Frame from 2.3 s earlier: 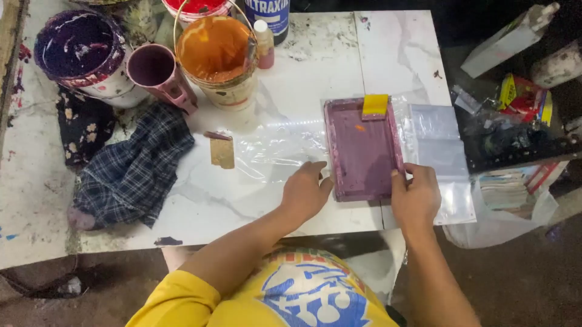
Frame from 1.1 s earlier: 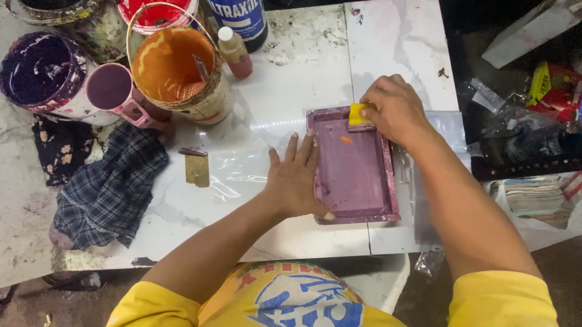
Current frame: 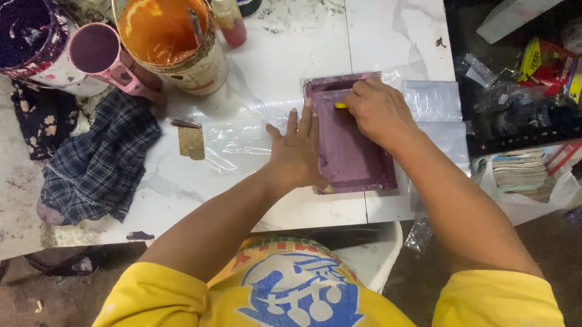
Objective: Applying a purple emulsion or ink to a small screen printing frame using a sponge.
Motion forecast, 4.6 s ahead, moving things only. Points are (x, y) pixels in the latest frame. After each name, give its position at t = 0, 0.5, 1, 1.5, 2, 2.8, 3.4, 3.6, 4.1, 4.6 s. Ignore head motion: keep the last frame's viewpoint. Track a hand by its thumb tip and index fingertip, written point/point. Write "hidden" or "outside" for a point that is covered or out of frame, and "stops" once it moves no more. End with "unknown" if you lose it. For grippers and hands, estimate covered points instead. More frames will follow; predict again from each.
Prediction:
yellow squeegee sponge: (342, 104) (343, 123) (353, 162) (339, 104) (345, 142) (342, 105) (353, 169) (354, 159) (340, 105) (351, 159)
right hand: (346, 100)/(358, 112) (350, 122)/(358, 131) (365, 161)/(369, 165) (344, 105)/(347, 104) (352, 147)/(355, 149) (349, 110)/(353, 108) (362, 172)/(366, 173) (359, 157)/(360, 158) (346, 108)/(350, 108) (362, 164)/(361, 165)

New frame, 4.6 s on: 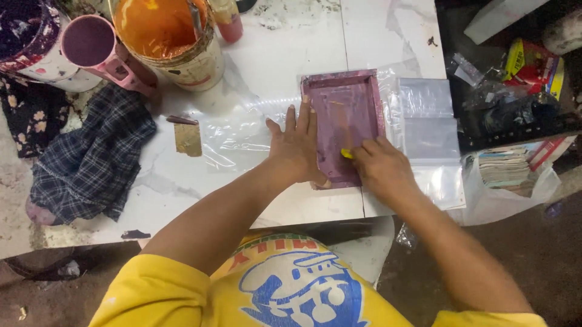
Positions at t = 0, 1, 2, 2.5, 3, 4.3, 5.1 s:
yellow squeegee sponge: (347, 153) (335, 129) (341, 120) (354, 116) (338, 117) (343, 145) (333, 102)
right hand: (358, 158)/(357, 159) (338, 135)/(341, 130) (348, 123)/(350, 126) (364, 124)/(364, 121) (343, 119)/(347, 122) (354, 152)/(353, 151) (338, 106)/(339, 103)

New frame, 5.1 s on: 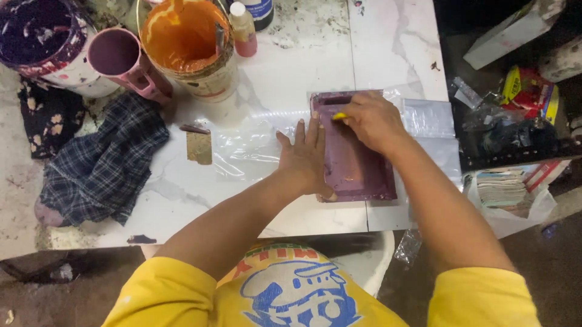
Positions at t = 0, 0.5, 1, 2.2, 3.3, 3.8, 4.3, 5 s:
yellow squeegee sponge: (340, 116) (350, 174) (353, 111) (346, 106) (361, 119) (355, 160) (354, 114) (352, 179)
right hand: (346, 120)/(346, 117) (356, 178)/(360, 175) (358, 115)/(359, 111) (349, 111)/(348, 106) (363, 124)/(363, 117) (363, 168)/(359, 164) (361, 119)/(363, 117) (355, 183)/(361, 183)

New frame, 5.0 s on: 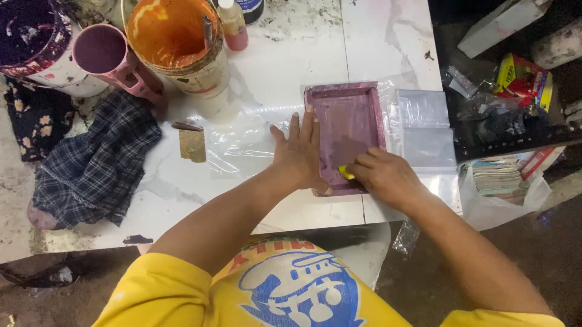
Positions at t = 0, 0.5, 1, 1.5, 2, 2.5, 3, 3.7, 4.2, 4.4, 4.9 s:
yellow squeegee sponge: (346, 172) (345, 110) (345, 144) (356, 127) (331, 126) (354, 155) (342, 113) (355, 115) (337, 121) (342, 158) (342, 109)
right hand: (349, 176)/(356, 175) (352, 115)/(352, 110) (353, 148)/(352, 147) (361, 134)/(363, 126) (334, 128)/(337, 128) (358, 157)/(366, 158) (346, 114)/(349, 117) (357, 122)/(361, 114) (343, 120)/(348, 124) (344, 165)/(354, 162) (344, 115)/(349, 111)

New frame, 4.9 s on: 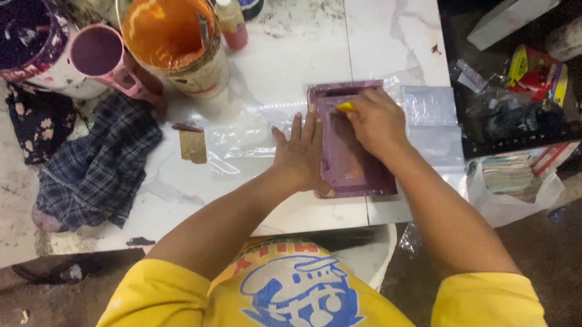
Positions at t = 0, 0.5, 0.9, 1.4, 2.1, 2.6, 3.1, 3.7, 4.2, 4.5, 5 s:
yellow squeegee sponge: (346, 107) (339, 154) (359, 128) (346, 123) (364, 127) (336, 136) (347, 186) (354, 181) stops
left hand: (328, 192)/(319, 124) (327, 192)/(319, 124) (328, 194)/(319, 124) (327, 192)/(319, 124) (328, 193)/(320, 125) (328, 192)/(320, 123) (328, 192)/(320, 125) (327, 189)/(319, 125) (287, 160)/(276, 126) (282, 166)/(265, 136) (273, 159)/(267, 134)
right hand: (347, 113)/(352, 109) (335, 154)/(344, 159) (360, 132)/(360, 124) (351, 123)/(354, 127) (367, 130)/(369, 122) (345, 137)/(352, 141) (352, 183)/(354, 181) (377, 191)/(382, 173) (386, 172)/(397, 168) (379, 173)/(392, 171) (379, 177)/(392, 176)

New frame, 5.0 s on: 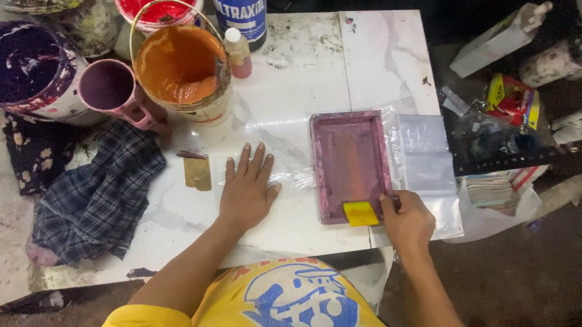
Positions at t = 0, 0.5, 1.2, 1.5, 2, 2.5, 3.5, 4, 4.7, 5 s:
purple screen printing frame: (351, 167) (350, 168) (352, 167) (352, 167) (356, 165) (412, 146) (432, 160) (401, 166) (324, 173) (305, 171)
left hand: (278, 184)/(271, 159) (277, 185)/(272, 158) (277, 183)/(272, 157) (276, 184)/(271, 157) (277, 185)/(271, 158) (277, 186)/(272, 159) (274, 200)/(270, 177) (288, 195)/(287, 178) (291, 208)/(288, 196) (272, 206)/(265, 192)
right hand: (379, 199)/(391, 198) (385, 194)/(390, 196) (384, 193)/(387, 196) (386, 194)/(388, 196) (387, 194)/(391, 197) (437, 190)/(436, 189) (454, 215)/(452, 212) (430, 214)/(429, 215) (357, 207)/(362, 210) (335, 209)/(340, 209)

